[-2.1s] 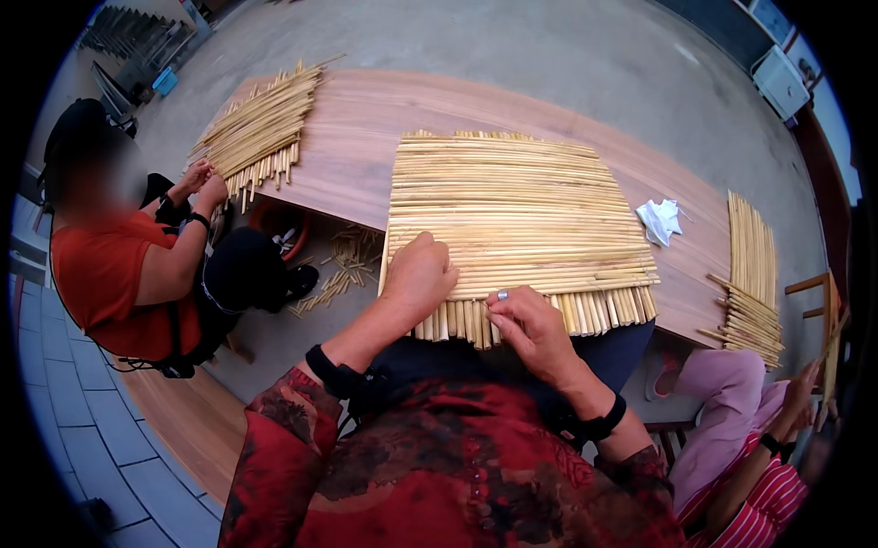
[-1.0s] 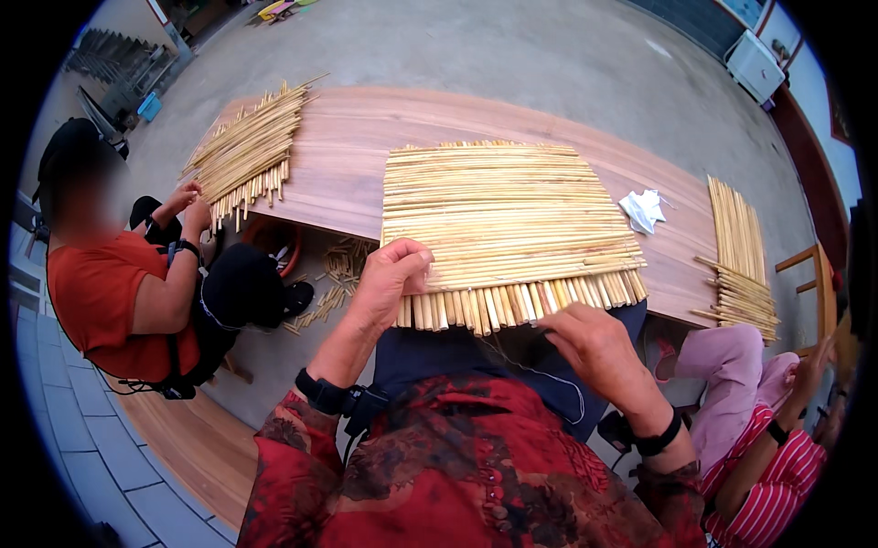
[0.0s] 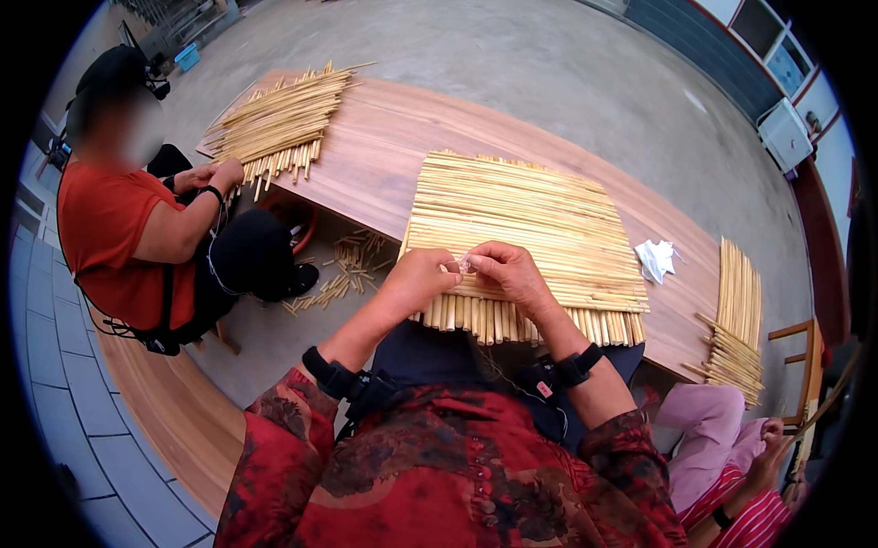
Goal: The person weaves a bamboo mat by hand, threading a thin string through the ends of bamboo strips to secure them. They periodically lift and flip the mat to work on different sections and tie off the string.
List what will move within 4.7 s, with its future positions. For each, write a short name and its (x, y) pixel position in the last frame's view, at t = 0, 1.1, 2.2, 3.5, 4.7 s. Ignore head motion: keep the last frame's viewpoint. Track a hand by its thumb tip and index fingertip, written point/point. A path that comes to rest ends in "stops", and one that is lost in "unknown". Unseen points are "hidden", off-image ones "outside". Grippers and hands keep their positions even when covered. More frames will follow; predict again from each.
left hand: (458, 276)/(455, 273) (458, 268)/(451, 274) (467, 277)/(467, 274) (467, 268)/(470, 259) (463, 271)/(464, 264)
right hand: (471, 259)/(468, 265) (475, 265)/(477, 258) (500, 253)/(496, 262) (486, 267)/(489, 268) (480, 270)/(480, 274)

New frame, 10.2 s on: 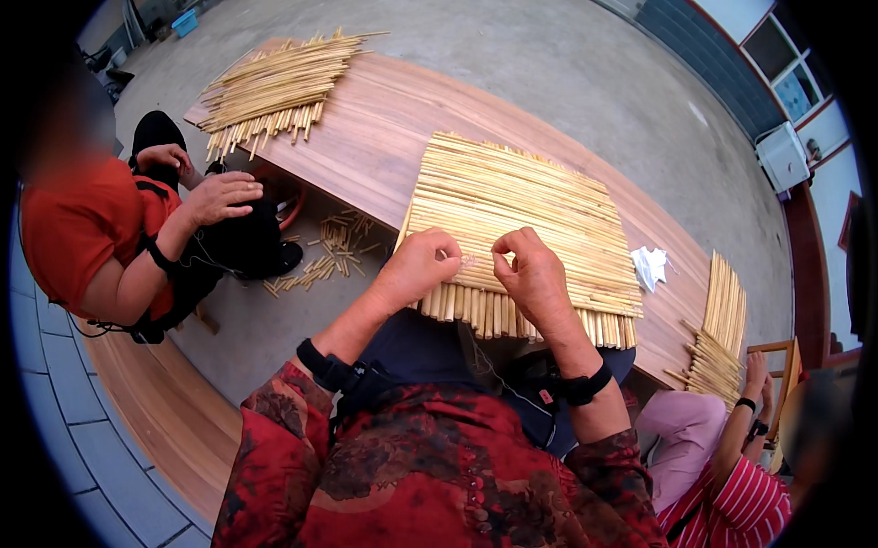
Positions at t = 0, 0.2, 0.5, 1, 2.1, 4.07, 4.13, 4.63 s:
woven bamboo mat: (520, 233) (520, 233) (520, 233) (520, 233) (520, 233) (538, 242) (535, 236) (537, 246)
thin white string: (469, 259) (467, 258) (466, 258) (468, 254) (467, 253) (413, 248) (386, 256) (438, 311)
left hand: (457, 258)/(456, 260) (455, 256)/(456, 259) (456, 258)/(457, 260) (456, 251)/(454, 255) (444, 238)/(447, 240) (400, 196)/(411, 191) (402, 191)/(413, 185) (436, 263)/(443, 244)
right hand: (497, 259)/(500, 252) (488, 266)/(487, 247) (475, 264)/(477, 265) (509, 250)/(511, 244) (490, 268)/(489, 266) (476, 265)/(475, 260) (475, 261)/(475, 259) (452, 256)/(455, 253)

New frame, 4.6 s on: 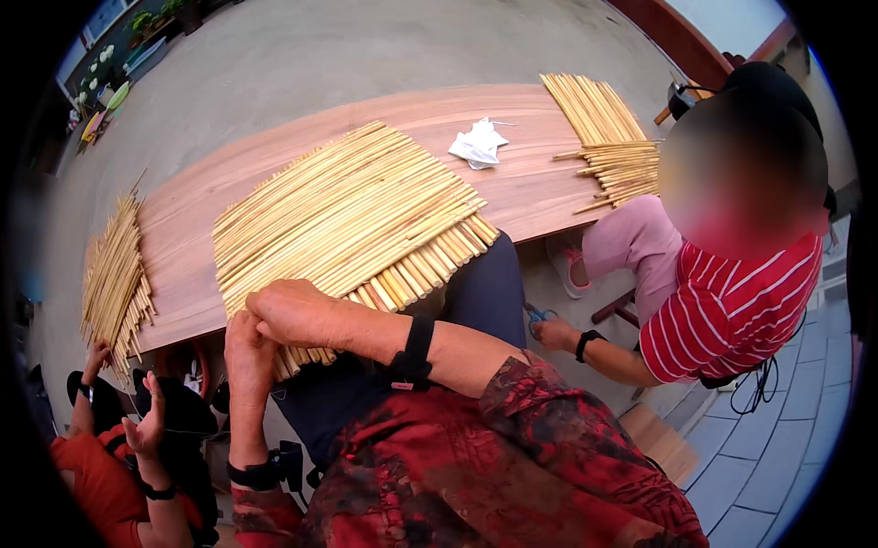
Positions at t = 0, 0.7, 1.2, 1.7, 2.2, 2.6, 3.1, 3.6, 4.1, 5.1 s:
woven bamboo mat: (350, 230) (343, 235) (336, 224) (335, 215) (335, 215) (335, 215) (329, 224) (340, 239) (334, 243) (328, 244)
thin white string: (324, 352) (429, 352) (429, 352) (429, 352) (429, 352) (429, 352) (429, 352) (429, 352) (318, 318) (311, 319)
blue-handled scissors: (535, 318) (503, 237) (479, 228) (264, 126) (205, 286) (206, 300) (190, 279) stops
left hand: (272, 332)/(264, 313) (267, 331)/(249, 312) (281, 331)/(269, 314) (224, 387)/(209, 373) (257, 390)/(260, 388) (263, 373)/(266, 369) (251, 362)/(247, 347) (277, 376)/(266, 356) (274, 378)/(256, 361) (271, 323)/(272, 328)
right hand: (264, 325)/(268, 318) (491, 211)/(506, 174) (470, 239)/(473, 222) (251, 113)/(263, 106) (195, 288)/(202, 287) (212, 288)/(215, 281) (341, 314)/(312, 288) (400, 322)/(379, 318) (304, 318)/(307, 311) (310, 314)/(306, 313)

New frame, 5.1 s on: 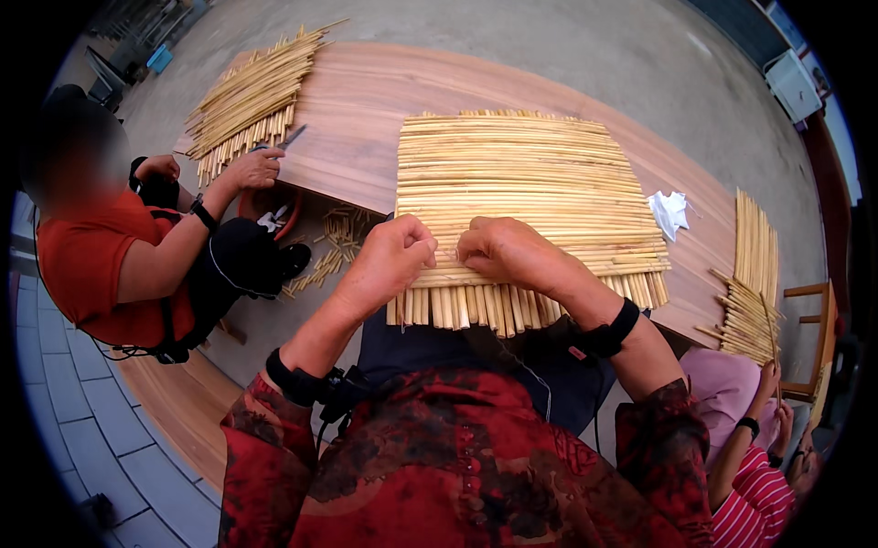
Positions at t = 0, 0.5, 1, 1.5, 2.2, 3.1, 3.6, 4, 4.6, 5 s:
thin white string: (446, 256) (455, 255) (454, 253) (452, 253) (442, 261) (450, 253) (444, 256) (433, 250) (464, 209) (458, 215)
left hand: (433, 244)/(429, 249) (462, 269)/(450, 261) (452, 263)/(450, 258) (458, 263)/(450, 258) (449, 263)/(447, 258) (447, 262)/(444, 260) (449, 266)/(444, 264) (415, 252)/(416, 257) (414, 136)/(426, 152) (383, 152)/(402, 167)
right hand: (471, 261)/(466, 257) (475, 260)/(476, 256) (475, 257)/(476, 254) (476, 258)/(475, 254) (472, 266)/(466, 257) (480, 260)/(472, 251) (459, 254)/(465, 252) (458, 260)/(460, 261) (463, 242)/(456, 245) (472, 260)/(461, 232)

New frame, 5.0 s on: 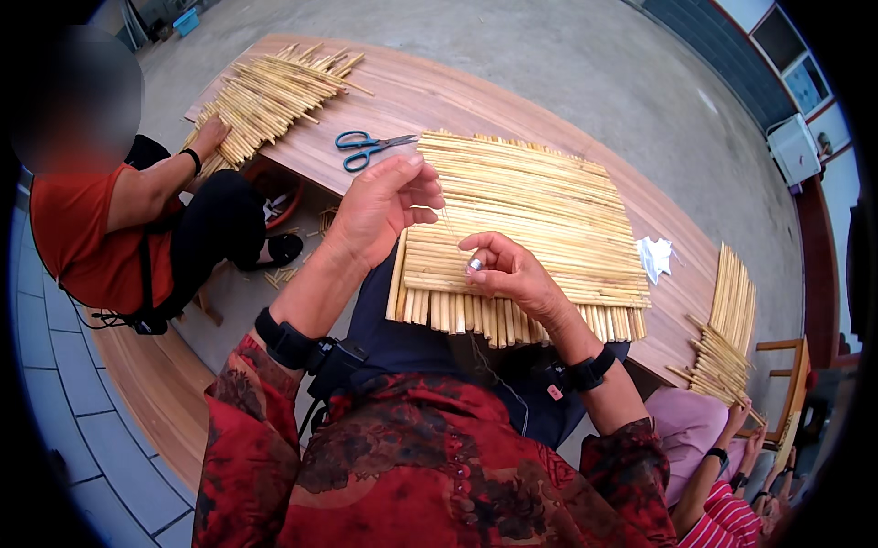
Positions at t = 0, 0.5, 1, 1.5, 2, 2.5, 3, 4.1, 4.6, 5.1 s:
thin white string: (454, 233) (454, 231) (467, 260) (478, 266) (477, 266) (468, 270) (507, 241) (470, 252) stops
left hand: (412, 157)/(427, 175) (397, 159)/(412, 176) (450, 258)/(450, 255) (472, 272)/(470, 271) (469, 266)/(466, 269) (463, 283)/(460, 282) (477, 274)/(473, 270) (465, 253)/(475, 238) stops
right hand: (474, 273)/(465, 246) (480, 260)/(472, 244) (492, 252)/(477, 234) (496, 246)/(481, 233) (487, 259)/(476, 245) (470, 255)/(466, 252) (546, 203)/(547, 191) (481, 260)/(482, 252) (494, 259)/(495, 254) (482, 265)/(484, 263)

